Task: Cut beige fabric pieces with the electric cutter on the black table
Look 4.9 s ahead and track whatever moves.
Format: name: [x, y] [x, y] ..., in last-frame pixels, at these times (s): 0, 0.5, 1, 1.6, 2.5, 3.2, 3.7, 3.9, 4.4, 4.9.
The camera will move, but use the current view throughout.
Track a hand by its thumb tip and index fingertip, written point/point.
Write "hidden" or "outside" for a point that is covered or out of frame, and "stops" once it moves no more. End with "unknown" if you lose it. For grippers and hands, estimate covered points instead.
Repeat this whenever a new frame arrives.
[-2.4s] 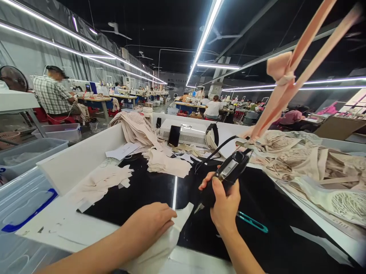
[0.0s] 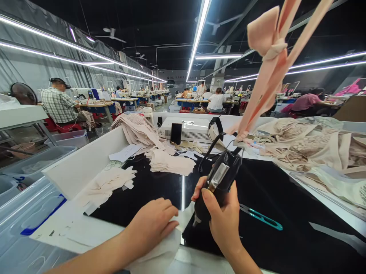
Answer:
black electric cutter: [219, 181] [221, 185] [235, 192] [231, 184] [200, 165] [207, 170] [214, 171] [217, 173] [209, 174] [215, 176]
beige fabric piece: [167, 247] [161, 238] [166, 238] [168, 240] [171, 236] [170, 236] stops
left hand: [175, 222]/[176, 219] [165, 216]/[175, 218] [173, 210]/[179, 210] [172, 214]/[177, 213] [170, 216]/[178, 214] [170, 214]/[179, 213] [172, 211]/[178, 212] [178, 219]/[179, 221] [174, 223]/[181, 223] [171, 226]/[181, 225]
right hand: [202, 186]/[207, 181] [199, 186]/[210, 181] [209, 191]/[223, 182] [206, 183]/[220, 174] [186, 166]/[194, 162] [190, 170]/[200, 164] [196, 171]/[207, 164] [199, 172]/[210, 166] [192, 175]/[200, 171] [197, 177]/[206, 170]

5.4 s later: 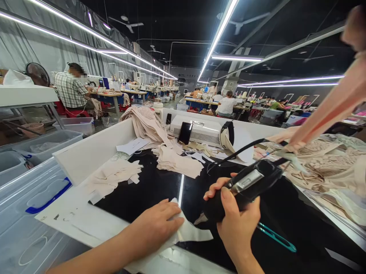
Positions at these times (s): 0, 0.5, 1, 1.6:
black electric cutter: [245, 187] [259, 204] [261, 201] [242, 191]
beige fabric piece: [168, 237] [159, 226] stops
left hand: [173, 224]/[184, 225] [189, 240]/[193, 240] [187, 238]/[194, 239] [190, 241]/[196, 237]
right hand: [219, 184]/[232, 178] [230, 198]/[246, 192] [231, 196]/[246, 189] [218, 187]/[231, 181]

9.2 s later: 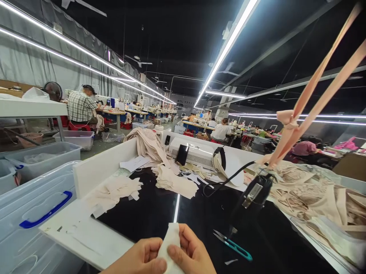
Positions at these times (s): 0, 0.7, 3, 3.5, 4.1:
beige fabric piece: [170, 247] [170, 208] [178, 183] stops
beige fabric piece: hidden hidden [154, 213] [170, 270] outside
left hand: [167, 267]/[172, 269] [173, 180]/[170, 195] [152, 207]/[152, 211] [167, 255]/[161, 257] [179, 258]/[167, 264]
right hand: [171, 247]/[167, 236] [174, 203]/[168, 199] [181, 255]/[177, 234] outside/[165, 271] outside

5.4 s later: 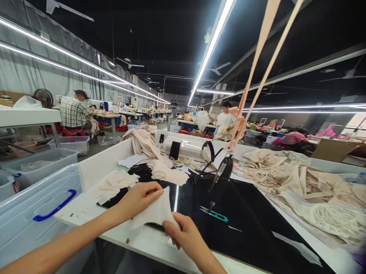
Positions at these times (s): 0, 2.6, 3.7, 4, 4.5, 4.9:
black electric cutter: [221, 178] [221, 178] [212, 186] [217, 188] [211, 190] [207, 189]
beige fabric piece: [156, 212] [158, 201] [157, 207] stops
left hand: [163, 190]/[159, 198] [167, 211]/[169, 215] [177, 226]/[172, 232] [178, 237]/[176, 229] [177, 224]/[173, 229] [178, 234]/[176, 229]

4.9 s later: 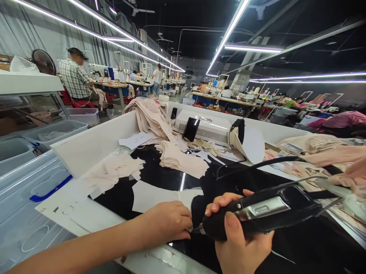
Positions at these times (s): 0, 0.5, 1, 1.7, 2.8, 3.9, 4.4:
black electric cutter: [260, 213] [269, 214] [266, 211] [255, 207] [258, 205] [250, 202] [246, 199]
left hand: [190, 240]/[188, 234] [190, 226]/[184, 232] [188, 227]/[190, 231] [187, 229]/[189, 233] stops
right hand: [225, 205]/[247, 194] [231, 205]/[253, 194] [226, 201]/[250, 192] [220, 201]/[241, 190] [223, 198]/[244, 188] [218, 195]/[239, 186] [218, 194]/[236, 185]

